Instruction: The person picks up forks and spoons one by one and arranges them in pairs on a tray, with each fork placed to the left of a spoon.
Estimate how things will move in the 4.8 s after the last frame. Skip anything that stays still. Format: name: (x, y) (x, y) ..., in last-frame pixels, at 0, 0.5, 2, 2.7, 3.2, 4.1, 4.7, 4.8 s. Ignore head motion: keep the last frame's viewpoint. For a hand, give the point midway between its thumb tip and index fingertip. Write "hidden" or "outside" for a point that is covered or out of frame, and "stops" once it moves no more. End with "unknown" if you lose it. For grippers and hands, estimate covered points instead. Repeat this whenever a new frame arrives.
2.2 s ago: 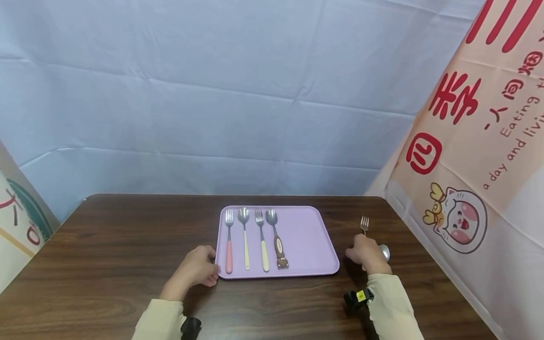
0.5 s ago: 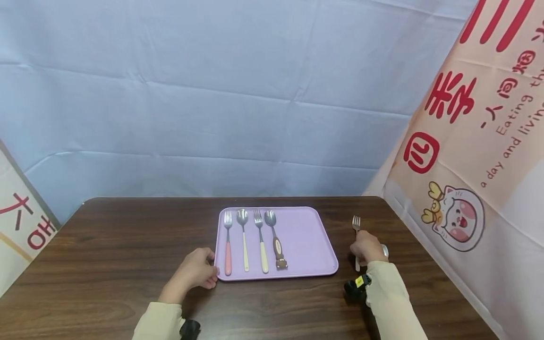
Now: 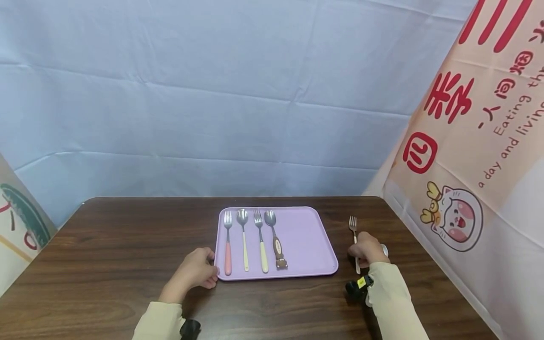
fork with slim cream handle: (355, 243) (355, 243) (332, 235) (316, 237) (306, 241) (296, 241) stops
right hand: (362, 251) (363, 251) (341, 245) (326, 249) (317, 250) (305, 250) stops

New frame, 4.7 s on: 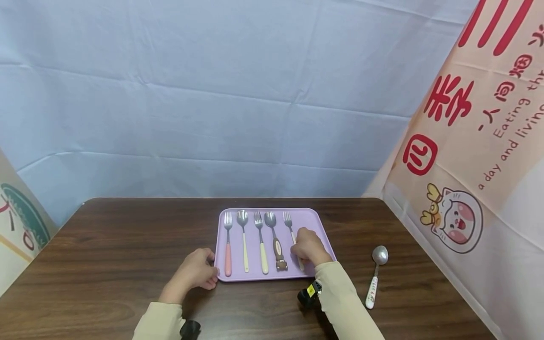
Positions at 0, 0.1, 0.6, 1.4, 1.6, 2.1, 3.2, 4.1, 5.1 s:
right hand: (304, 249) (304, 249) (304, 249) (305, 250) (304, 250) (303, 250) (293, 255) (317, 259) (352, 270)

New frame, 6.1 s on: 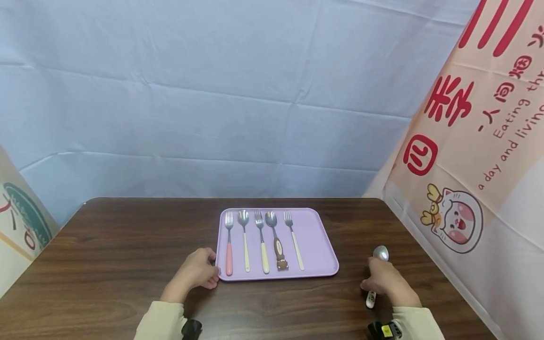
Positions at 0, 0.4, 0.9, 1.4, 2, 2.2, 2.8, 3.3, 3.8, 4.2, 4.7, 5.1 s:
spoon with white patterned handle: (377, 274) (376, 274) (376, 274) (376, 274) (372, 269) (371, 267) (369, 265) (369, 265) (364, 256) (350, 252) (332, 245) (318, 244)
right hand: (372, 278) (378, 286) (378, 287) (380, 286) (381, 283) (381, 282) (380, 280) (380, 281) (375, 271) (361, 265) (343, 258) (329, 254)

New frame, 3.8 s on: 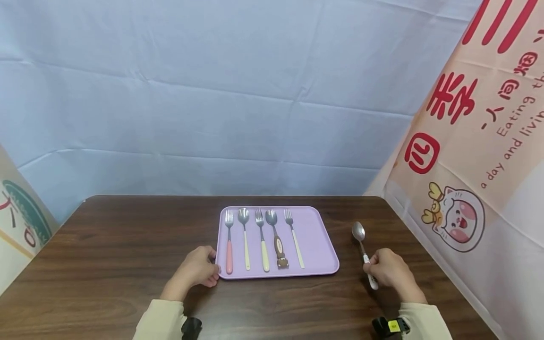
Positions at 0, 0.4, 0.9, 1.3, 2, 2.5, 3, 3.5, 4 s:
spoon with white patterned handle: (365, 255) (351, 250) (333, 244) (319, 242) (309, 240) stops
right hand: (376, 270) (362, 264) (344, 256) (330, 253) (321, 251) stops

